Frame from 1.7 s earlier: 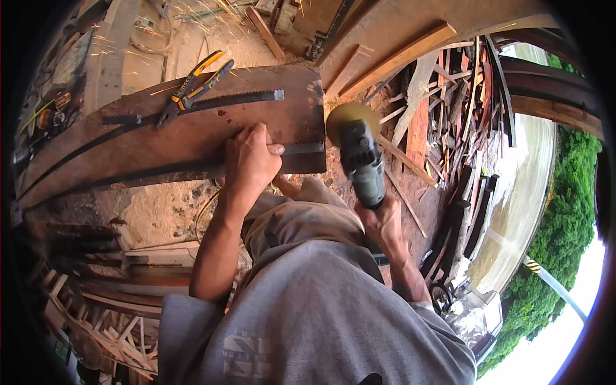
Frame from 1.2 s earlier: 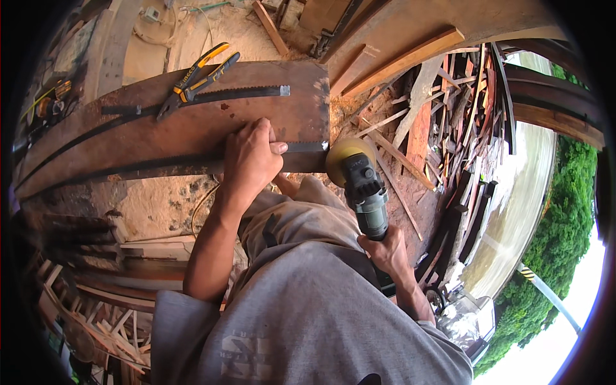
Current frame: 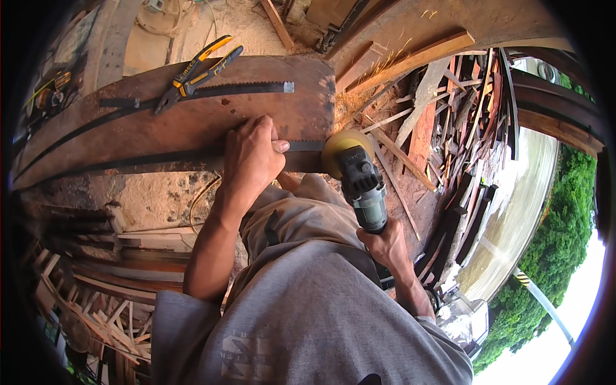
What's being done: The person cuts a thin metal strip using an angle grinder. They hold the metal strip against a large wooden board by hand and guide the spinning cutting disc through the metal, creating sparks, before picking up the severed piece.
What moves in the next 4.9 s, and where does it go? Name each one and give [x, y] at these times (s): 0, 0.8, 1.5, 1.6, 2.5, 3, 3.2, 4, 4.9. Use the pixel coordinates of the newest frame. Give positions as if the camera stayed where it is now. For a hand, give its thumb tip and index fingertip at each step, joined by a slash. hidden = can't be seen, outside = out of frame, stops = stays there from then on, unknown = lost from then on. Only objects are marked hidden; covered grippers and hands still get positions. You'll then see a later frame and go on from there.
cordless angle grinder with yellow disc: [365, 190] [397, 183] [381, 159] [380, 157] [374, 156] [374, 156] [373, 156] [375, 155] [395, 166]
long dark toothed metal strip: [188, 155] [185, 153] [190, 132] stops
left hand: [282, 138]/[270, 136] [283, 136]/[270, 134] [284, 115]/[274, 114] stops
right hand: [363, 229]/[370, 227] [381, 226]/[385, 226] [369, 203]/[376, 205] [369, 200]/[377, 205] [370, 199]/[378, 198] [371, 201]/[380, 199] [371, 202]/[380, 199] [374, 202]/[383, 200] [388, 214]/[395, 212]

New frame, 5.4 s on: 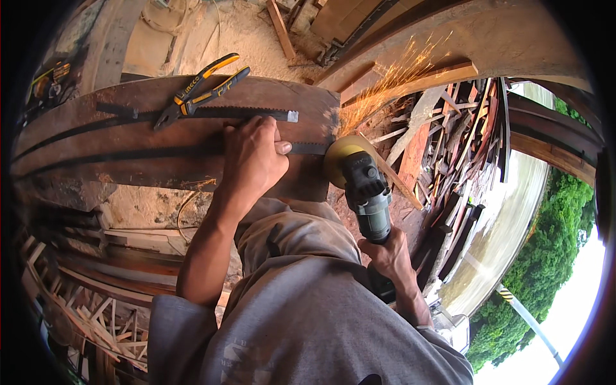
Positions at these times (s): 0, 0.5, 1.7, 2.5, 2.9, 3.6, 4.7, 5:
cordless angle grinder with yellow disc: [368, 195] [363, 196] [362, 196] [364, 203] [366, 200] [385, 177] [371, 165] [371, 167]
right hand: [364, 241]/[371, 237] [364, 239]/[370, 235] [363, 239]/[370, 235] [365, 243]/[371, 237] [365, 244]/[371, 238] [370, 214]/[377, 217] [368, 207]/[378, 209] [369, 208]/[377, 205]

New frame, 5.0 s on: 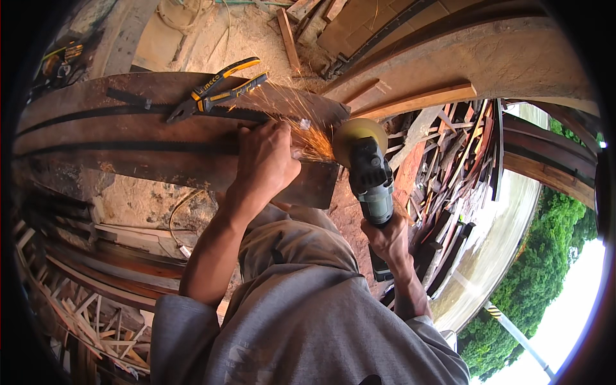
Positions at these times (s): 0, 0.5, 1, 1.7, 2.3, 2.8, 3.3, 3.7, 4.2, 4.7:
cordless angle grinder with yellow disc: [372, 178] [368, 180] [400, 175] [351, 225] [336, 235] [336, 232] [336, 234] [339, 230] stops
long dark toothed metal strip: [195, 147] [196, 147] [192, 150] [183, 146] [186, 147] [189, 146] [188, 146] stops
left hand: [289, 143]/[284, 140] [290, 142]/[284, 137] [288, 143]/[279, 142] [290, 154]/[279, 148] [288, 159]/[278, 152] [288, 160]/[280, 152] unknown
right hand: [368, 217]/[376, 215] [366, 216]/[373, 218] [382, 215]/[388, 220] [343, 270]/[349, 268] [325, 271]/[332, 270] [327, 269]/[332, 267] [328, 271]/[334, 267] [329, 270]/[335, 268] [333, 268]/[339, 268] [336, 270]/[342, 270]

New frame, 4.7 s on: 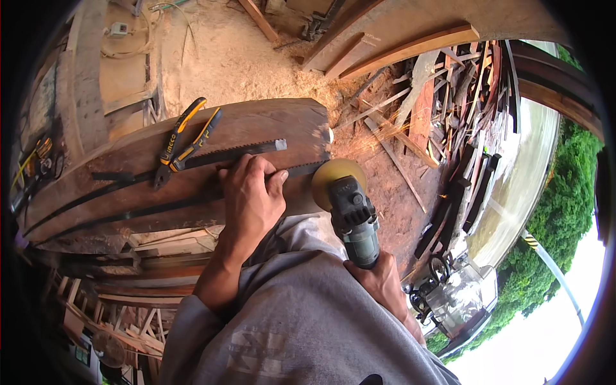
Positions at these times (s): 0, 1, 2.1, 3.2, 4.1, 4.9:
cordless angle grinder with yellow disc: [354, 218] [357, 226] [355, 222] [355, 220] [359, 221] [379, 191]
right hand: [351, 262]/[359, 258] [353, 266]/[362, 258] [355, 264]/[360, 257] [358, 263]/[363, 258] [358, 262]/[364, 256] [365, 226]/[373, 222]

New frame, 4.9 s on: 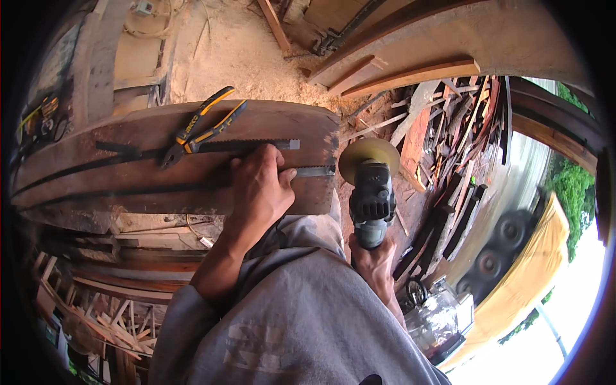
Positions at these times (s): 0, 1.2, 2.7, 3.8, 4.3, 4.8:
cordless angle grinder with yellow disc: [372, 202] [361, 186] [359, 185] [358, 185] [377, 178] [364, 220]
right hand: [357, 233]/[363, 230] [349, 222]/[357, 216] [350, 219]/[356, 213] [350, 215]/[355, 202] [359, 218]/[364, 217] [348, 236]/[351, 235]

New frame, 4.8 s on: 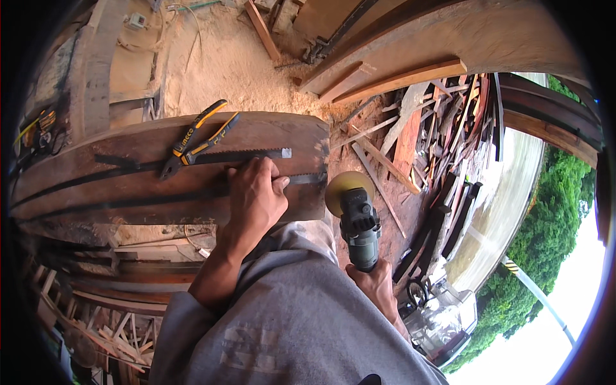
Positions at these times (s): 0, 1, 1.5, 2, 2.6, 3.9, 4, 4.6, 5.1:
cordless angle grinder with yellow disc: [359, 223] [353, 227] [350, 225] [349, 226] [346, 226] [336, 235] stops
long dark toothed metal strip: [187, 196] [188, 198] [188, 199] [188, 200] [199, 186] [183, 198] stops
right hand: [344, 239]/[347, 239] [322, 224]/[324, 225] [340, 238]/[343, 233] [340, 249]/[344, 241] [348, 270]/[352, 265] [337, 271]/[340, 270] [337, 272]/[340, 270] [338, 271]/[340, 263] [338, 269]/[339, 260]

